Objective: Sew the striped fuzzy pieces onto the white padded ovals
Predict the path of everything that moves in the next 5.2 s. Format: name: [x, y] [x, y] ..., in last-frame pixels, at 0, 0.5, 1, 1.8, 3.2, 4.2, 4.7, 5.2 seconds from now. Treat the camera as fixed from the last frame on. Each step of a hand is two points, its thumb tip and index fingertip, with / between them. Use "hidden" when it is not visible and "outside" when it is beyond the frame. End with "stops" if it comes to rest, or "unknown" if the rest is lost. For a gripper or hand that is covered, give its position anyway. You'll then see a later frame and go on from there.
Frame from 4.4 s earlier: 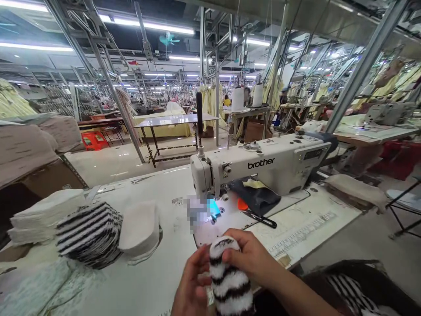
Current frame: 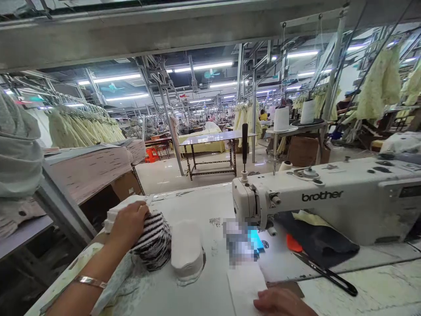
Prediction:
striped fuzzy piece: [149, 228] [240, 306] [250, 295] [255, 304] [256, 305] [256, 299] [259, 306] [251, 277]
left hand: [145, 211]/[148, 214] [232, 257]/[229, 265] [239, 259]/[241, 259] [242, 262]/[245, 265] [243, 263]/[244, 267] [243, 262]/[242, 264] [250, 274]/[258, 271] [248, 263]/[252, 252]

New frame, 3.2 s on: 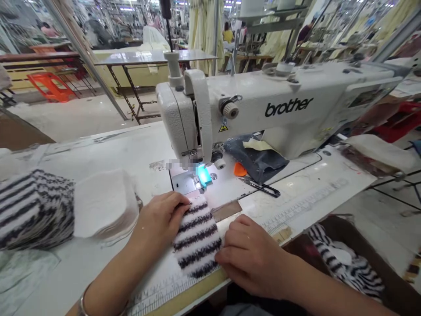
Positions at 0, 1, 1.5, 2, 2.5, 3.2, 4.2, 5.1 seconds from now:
striped fuzzy piece: [197, 239] [197, 234] [200, 239] [195, 214] [195, 207] [190, 198] [188, 185] [179, 173]
left hand: [186, 204]/[188, 207] [186, 203]/[186, 204] [193, 214]/[203, 207] [193, 201]/[199, 189] [195, 195]/[198, 184] [202, 208]/[207, 207] [192, 192]/[199, 188] [192, 182]/[194, 184]
right hand: [224, 257]/[219, 261] [226, 250]/[220, 253] [225, 253]/[219, 256] [214, 220]/[209, 228] [211, 213]/[207, 219] [213, 214]/[213, 219] [205, 201]/[205, 201] [206, 187]/[199, 186]

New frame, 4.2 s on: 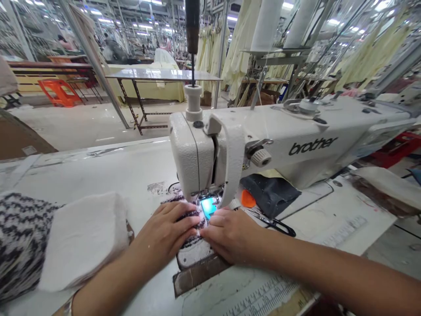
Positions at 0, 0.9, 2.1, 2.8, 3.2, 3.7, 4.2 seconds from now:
striped fuzzy piece: [191, 218] [181, 203] [186, 225] [183, 227] [190, 236] [197, 242] [196, 238]
left hand: [196, 229]/[203, 224] [195, 215]/[197, 216] [171, 222]/[177, 215] [168, 228]/[165, 241] [171, 230]/[185, 229] [196, 235]/[205, 221] [193, 237]/[204, 221]
right hand: [209, 240]/[209, 240] [211, 223]/[203, 220] [218, 233]/[215, 236] [208, 252]/[207, 248] [203, 256]/[215, 251] [209, 260]/[219, 256] [207, 258]/[218, 256]

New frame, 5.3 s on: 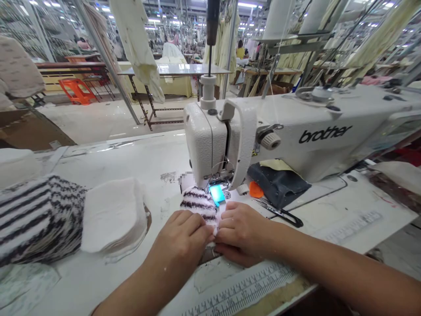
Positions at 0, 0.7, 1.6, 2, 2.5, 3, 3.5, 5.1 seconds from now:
striped fuzzy piece: [199, 211] [197, 213] [205, 218] [200, 205] [197, 198] [192, 187] [187, 180] hidden
left hand: [209, 231]/[212, 234] [208, 242]/[206, 246] [208, 221]/[214, 210] [205, 211]/[212, 202] [206, 214]/[218, 208] [205, 207]/[212, 207] [197, 195]/[208, 198] [168, 207]/[175, 202]
right hand: [217, 246]/[224, 243] [218, 240]/[216, 241] [226, 242]/[231, 242] [220, 223]/[226, 225] [219, 217]/[224, 221] [218, 210]/[221, 213] [217, 211]/[216, 210] [218, 254]/[205, 203]

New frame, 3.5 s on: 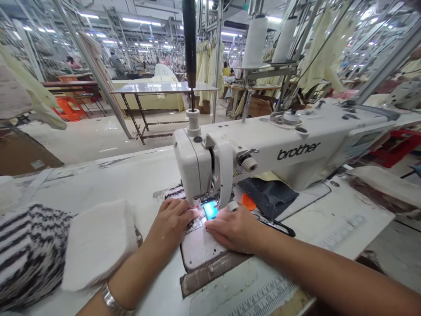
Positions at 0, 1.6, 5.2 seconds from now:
striped fuzzy piece: [180, 197] hidden outside
left hand: [190, 213]/[202, 215] [160, 231]/[168, 223] outside
right hand: [211, 228]/[210, 227] [212, 277]/[198, 220] outside/[235, 289]

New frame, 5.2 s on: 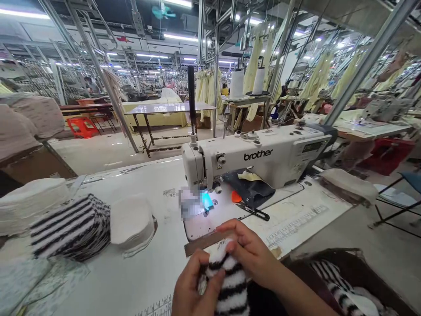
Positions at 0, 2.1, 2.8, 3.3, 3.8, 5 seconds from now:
striped fuzzy piece: [62, 224] [58, 229] [191, 249] [184, 246] [189, 235] [192, 239]
white padded oval: [130, 219] [191, 250] [194, 280] [189, 279] hidden hidden
left hand: [223, 265]/[218, 265] [37, 216]/[41, 217] [186, 226]/[187, 221] [177, 224]/[178, 220] [183, 212]/[182, 216] [184, 215]/[184, 218]
right hand: [227, 244]/[216, 231] [205, 266]/[197, 258] [212, 257]/[195, 253] [203, 247]/[197, 253] [206, 238]/[202, 243] [215, 246]/[209, 249]

